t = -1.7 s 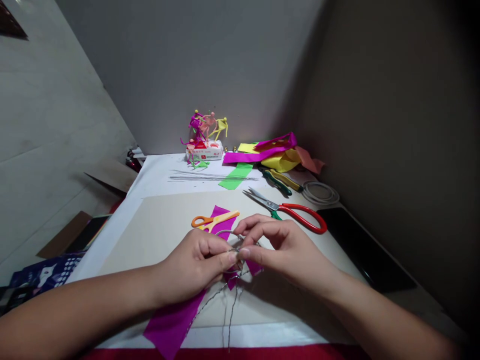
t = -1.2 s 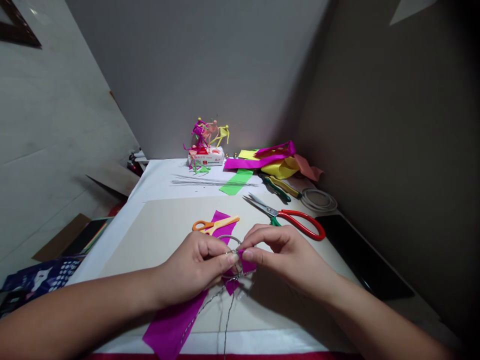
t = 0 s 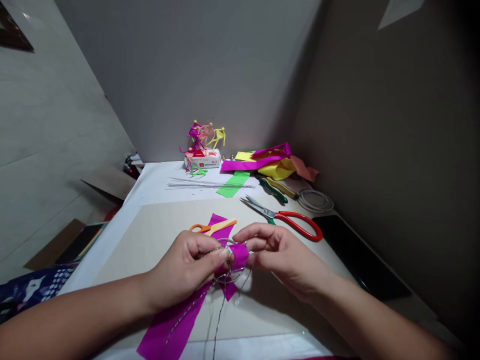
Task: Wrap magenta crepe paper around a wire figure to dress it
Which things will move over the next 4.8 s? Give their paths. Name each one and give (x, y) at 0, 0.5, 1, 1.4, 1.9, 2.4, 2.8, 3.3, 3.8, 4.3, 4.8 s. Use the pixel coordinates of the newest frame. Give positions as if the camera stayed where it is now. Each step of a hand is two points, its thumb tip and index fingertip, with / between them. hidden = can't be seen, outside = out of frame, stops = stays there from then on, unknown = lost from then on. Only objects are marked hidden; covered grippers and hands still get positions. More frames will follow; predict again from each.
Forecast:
twisted wire figure: (228, 261) (229, 260) (228, 261) (228, 264) (232, 272) (237, 287) (239, 287) (233, 275) (232, 268) (231, 263) (227, 263)
small magenta crepe paper strip: (239, 255) (240, 255) (241, 257) (242, 259) (247, 258) (242, 261) (242, 273) (240, 264) (243, 263) (243, 268) (239, 262)
left hand: (233, 251)/(213, 276) (233, 251)/(218, 277) (232, 250)/(216, 275) (232, 252)/(215, 277) (232, 263)/(211, 285) (236, 291)/(209, 305) (238, 287)/(212, 306) (233, 266)/(218, 295) (234, 260)/(228, 284) (232, 254)/(228, 277) (233, 250)/(222, 272)
right hand: (245, 263)/(236, 241) (247, 258)/(239, 243) (240, 258)/(237, 242) (237, 254)/(234, 245) (240, 251)/(238, 252) (238, 273)/(241, 261) (238, 268)/(247, 260) (243, 255)/(245, 261) (242, 257)/(243, 253) (246, 262)/(239, 248) (238, 266)/(236, 249)

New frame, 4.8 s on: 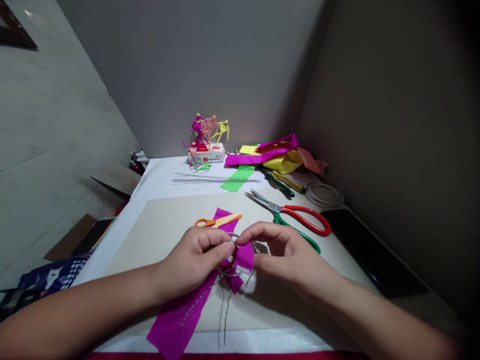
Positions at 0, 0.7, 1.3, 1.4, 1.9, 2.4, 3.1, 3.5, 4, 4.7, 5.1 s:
twisted wire figure: (233, 257) (235, 264) (237, 265) (235, 268) (240, 276) (237, 267) (234, 261) (231, 261) (228, 260) (232, 260) (235, 263)
small magenta crepe paper strip: (245, 256) (250, 250) (250, 246) (249, 248) (244, 262) (242, 254) (243, 257) (241, 258) (243, 261) (244, 241) (245, 242)
left hand: (238, 244)/(228, 266) (239, 252)/(229, 271) (240, 259)/(242, 274) (240, 262)/(239, 278) (245, 274)/(236, 293) (242, 263)/(243, 277) (234, 254)/(216, 274) (236, 252)/(216, 277) (239, 247)/(216, 273) (239, 247)/(236, 266) (239, 255)/(231, 273)
right hand: (244, 260)/(241, 244) (246, 248)/(246, 249) (240, 250)/(247, 247) (240, 251)/(247, 248) (238, 262)/(245, 247) (241, 246)/(245, 260) (239, 261)/(241, 258) (241, 259)/(243, 254) (248, 263)/(240, 241) (241, 243)/(241, 242) (242, 243)/(244, 245)

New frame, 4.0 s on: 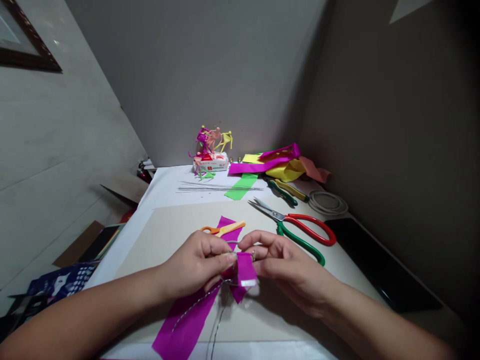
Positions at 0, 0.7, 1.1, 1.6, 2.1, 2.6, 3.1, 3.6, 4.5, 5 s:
twisted wire figure: (232, 267) (235, 268) (239, 271) (239, 273) (239, 273) (236, 269) (237, 269) (234, 265) (234, 261) (233, 260)
small magenta crepe paper strip: (246, 269) (247, 249) (248, 250) (245, 249) (245, 251) (246, 255) (248, 258) (248, 259) (248, 255) (246, 253)
left hand: (242, 255)/(220, 280) (243, 255)/(240, 274) (242, 263)/(235, 281) (242, 266)/(233, 286) (244, 267)/(243, 284) (240, 261)/(240, 277) (240, 261)/(229, 281) (239, 257)/(227, 277) (240, 251)/(238, 271) (240, 250)/(235, 268)
right hand: (251, 271)/(243, 249) (244, 251)/(245, 250) (246, 251)/(247, 253) (245, 252)/(257, 246) (246, 253)/(243, 254) (243, 264)/(237, 255) (246, 265)/(249, 267) (258, 276)/(244, 263) (255, 261)/(247, 245) (246, 259)/(246, 247)

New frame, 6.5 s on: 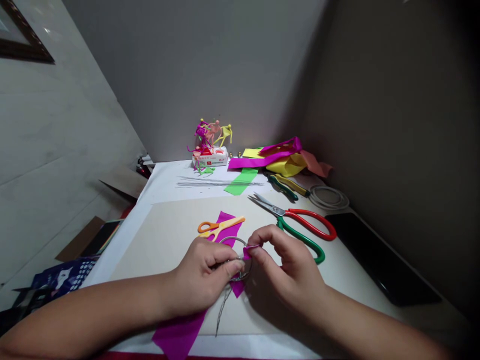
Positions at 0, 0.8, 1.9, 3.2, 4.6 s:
twisted wire figure: (240, 268) (243, 269) (237, 262) (235, 254) (237, 260)
small magenta crepe paper strip: (248, 251) (243, 253) (243, 260) (244, 243) (242, 245)
left hand: (241, 263)/(230, 284) (243, 268)/(230, 289) (236, 256)/(222, 278) (242, 245)/(231, 263) (242, 253)/(241, 271)
right hand: (256, 249)/(253, 253) (247, 250)/(252, 251) (241, 259)/(244, 259) (245, 244)/(244, 243) (244, 240)/(244, 249)

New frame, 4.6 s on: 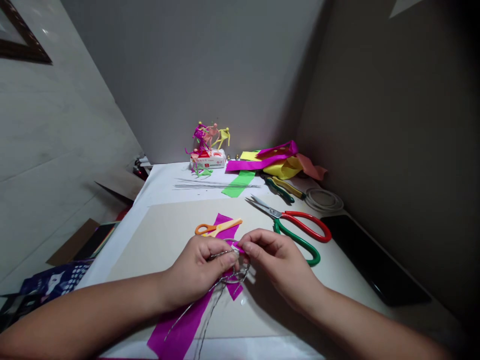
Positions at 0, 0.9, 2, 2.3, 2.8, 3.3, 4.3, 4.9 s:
twisted wire figure: (234, 262) (234, 254) (235, 262) (235, 264) (233, 263) (233, 263) (234, 278) (232, 271)
small magenta crepe paper strip: (239, 247) (241, 250) (241, 250) (241, 249) (241, 250) (239, 252) (237, 264) (235, 254)
left hand: (238, 254)/(238, 273) (239, 248)/(236, 265) (234, 256)/(225, 276) (235, 259)/(218, 279) (238, 255)/(230, 276) (235, 253)/(223, 273) (235, 270)/(234, 281) (228, 258)/(230, 267)
right hand: (241, 242)/(241, 251) (242, 249)/(242, 246) (240, 249)/(246, 250) (241, 248)/(248, 244) (240, 251)/(240, 251) (242, 250)/(241, 252) (238, 264)/(242, 255) (245, 255)/(242, 257)

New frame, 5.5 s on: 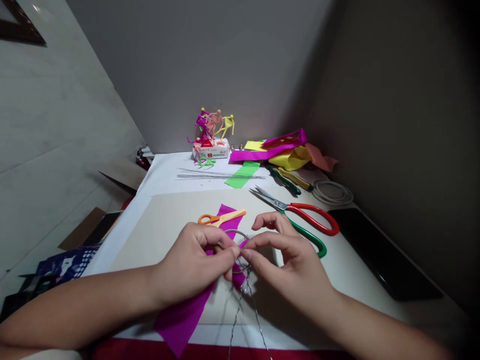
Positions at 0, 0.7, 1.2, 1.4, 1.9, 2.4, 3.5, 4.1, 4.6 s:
twisted wire figure: (239, 263) (236, 261) (237, 262) (238, 264) (239, 261) (244, 265) (237, 257) (239, 255) (258, 239)
small magenta crepe paper strip: (242, 246) (238, 240) (243, 247) (245, 249) (243, 246) (246, 250) (245, 240) (244, 236) (254, 231)
left hand: (239, 251)/(235, 269) (234, 245)/(228, 256) (237, 250)/(232, 259) (237, 254)/(234, 260) (241, 251)/(240, 255) (246, 257)/(240, 265) (241, 247)/(229, 256) (238, 246)/(232, 256) (221, 226)/(225, 229)
right hand: (247, 251)/(244, 254) (267, 241)/(268, 247) (254, 258)/(242, 235) (252, 251)/(243, 245) (249, 247)/(246, 250) (250, 254)/(252, 254) (246, 243)/(241, 241) (253, 232)/(253, 235) (261, 225)/(256, 226)

